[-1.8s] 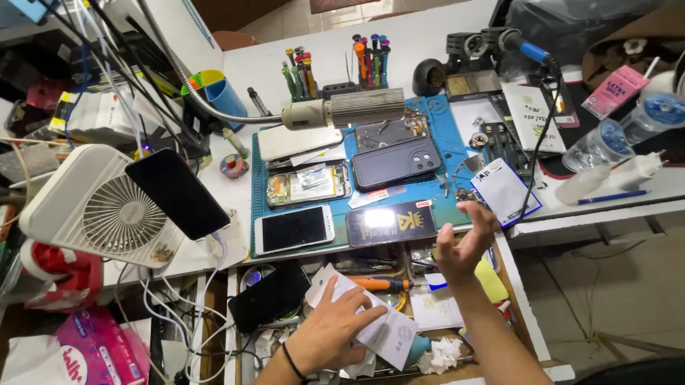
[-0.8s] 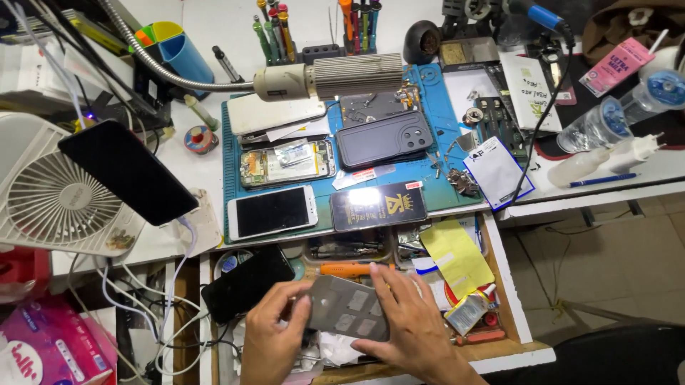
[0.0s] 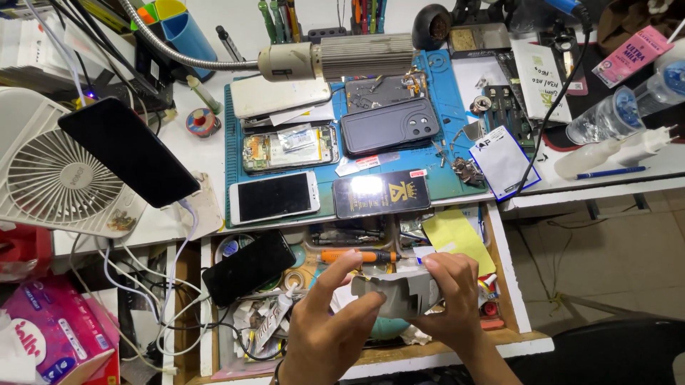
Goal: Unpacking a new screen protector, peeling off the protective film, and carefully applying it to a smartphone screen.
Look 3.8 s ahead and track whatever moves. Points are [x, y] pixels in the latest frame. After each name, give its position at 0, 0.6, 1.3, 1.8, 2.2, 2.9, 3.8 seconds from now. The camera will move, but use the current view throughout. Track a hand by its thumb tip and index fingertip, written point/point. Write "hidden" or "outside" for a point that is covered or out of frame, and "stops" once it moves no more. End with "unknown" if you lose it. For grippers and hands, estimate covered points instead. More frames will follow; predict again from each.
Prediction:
grey cardboard screen protector package: [400, 293] [404, 279] [405, 278] [408, 277] [415, 275] [408, 283] [428, 301]
white paper sleeve with wipes: hidden hidden hidden [366, 272] [345, 260] [300, 265] [388, 277]
left hand: [374, 300]/[376, 297] [373, 279]/[371, 275] [371, 281]/[361, 265] [360, 265]/[356, 255] [330, 266]/[313, 244] [249, 264]/[253, 250] [345, 302]/[349, 275]
right hand: [394, 306]/[429, 264] [389, 298]/[405, 255] [396, 305]/[409, 255] [397, 302]/[415, 254] [402, 300]/[423, 247] [396, 319]/[397, 253] [427, 273]/[421, 297]

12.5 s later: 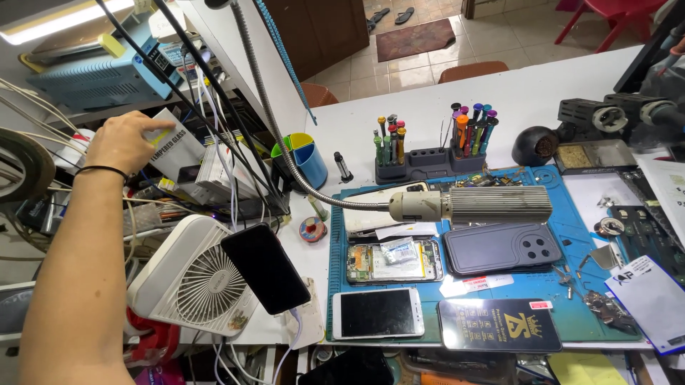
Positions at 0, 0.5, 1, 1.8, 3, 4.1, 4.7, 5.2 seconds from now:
tempered glass package with yellow logo: [171, 148] [165, 147] [201, 219] outside outside outside outside outside
clear glass screen protector: hidden hidden hidden hidden hidden [423, 346] [422, 375] [517, 376]
left hand: [143, 144]/[173, 126] [142, 131]/[162, 125] [226, 348]/[237, 298] outside outside [432, 359]/[412, 319] outside/[422, 384] [460, 378]/[485, 369]

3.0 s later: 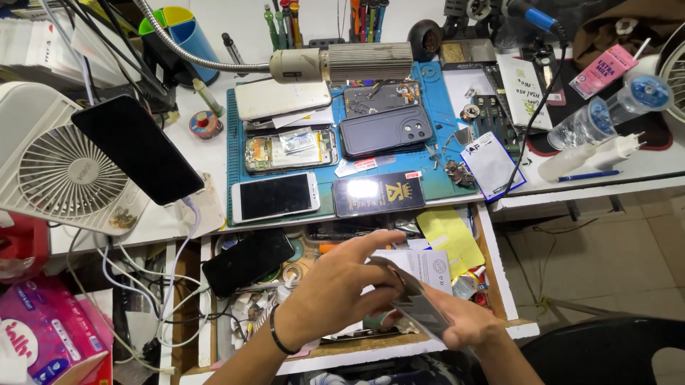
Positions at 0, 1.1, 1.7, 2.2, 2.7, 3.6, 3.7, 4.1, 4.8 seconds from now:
tempered glass package with yellow logo: [420, 302] [470, 296] [405, 274] stops
clear glass screen protector: hidden [311, 204] [306, 220] [387, 220] [379, 191] stops
left hand: [398, 291]/[400, 289] [316, 210]/[301, 184] [301, 245]/[303, 223] [343, 228]/[361, 215] [379, 220]/[396, 190] [331, 236]/[340, 203] [330, 236]/[339, 202] [327, 237]/[338, 202] [323, 235]/[335, 201]
right hand: [440, 337]/[380, 294] [460, 279]/[438, 252] [391, 231]/[387, 199] [435, 225]/[423, 220] [472, 250]/[460, 252] [433, 232]/[412, 202] [434, 232]/[412, 203] [435, 233]/[413, 204] [437, 230]/[418, 197]

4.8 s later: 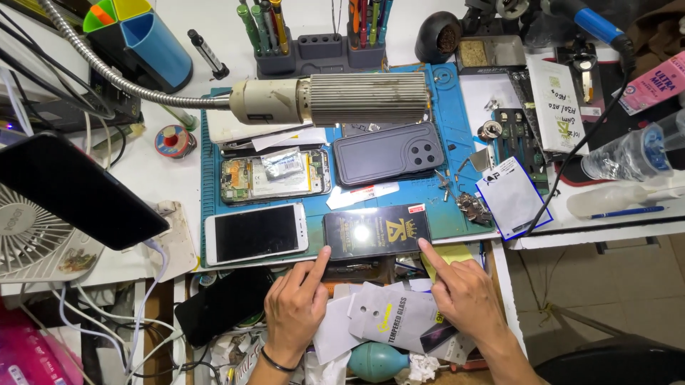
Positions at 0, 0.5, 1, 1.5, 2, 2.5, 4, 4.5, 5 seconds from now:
clear glass screen protector: [377, 232] [377, 230] [377, 231] [377, 231] [377, 230] [377, 230] [351, 286] [331, 284] [336, 302]
left hand: [311, 283]/[325, 248] [310, 275]/[327, 246] [308, 272]/[327, 247] [306, 273]/[327, 246] [308, 274]/[327, 246] [306, 276]/[327, 246] [348, 322]/[350, 307] [333, 305]/[301, 265] [264, 316]/[275, 307]
right hand: [444, 277]/[423, 242] [443, 276]/[426, 239] [447, 278]/[434, 239] [451, 273]/[434, 237] [452, 271]/[433, 237] [449, 271]/[432, 239] [383, 306]/[385, 263] [374, 312]/[352, 308] [405, 309]/[363, 286]

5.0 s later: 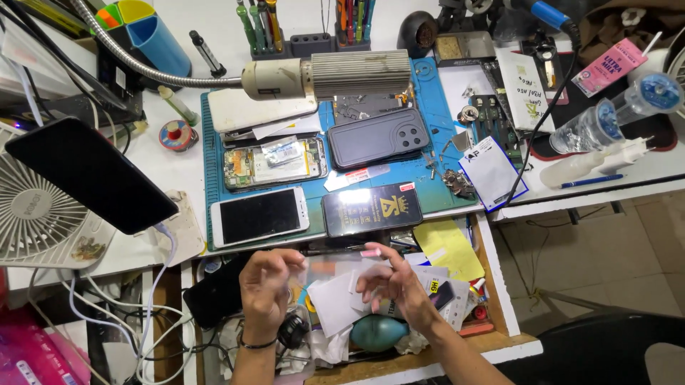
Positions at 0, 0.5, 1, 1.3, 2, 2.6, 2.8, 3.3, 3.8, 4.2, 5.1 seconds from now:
clear glass screen protector: [340, 267] [372, 255] [372, 253] [370, 250] [375, 256] [375, 252] [366, 250] [363, 252] [362, 244] [334, 232] [329, 235]
left hand: [278, 278]/[286, 272] [309, 290]/[323, 254] [350, 295]/[328, 239] [349, 297]/[332, 246] [356, 299]/[342, 249] [352, 296]/[339, 245] [345, 295]/[333, 246] [340, 293]/[328, 245] [337, 292]/[342, 251] [296, 273]/[349, 261] [298, 279]/[342, 253]
right hand: [403, 269]/[363, 258] [396, 276]/[369, 284] [401, 271]/[371, 277] [430, 265]/[369, 279] [427, 266]/[373, 268] [429, 263]/[372, 263] [419, 260]/[370, 260] [409, 257]/[369, 260] [419, 259]/[369, 265] [410, 261]/[366, 267] [408, 261]/[366, 267]

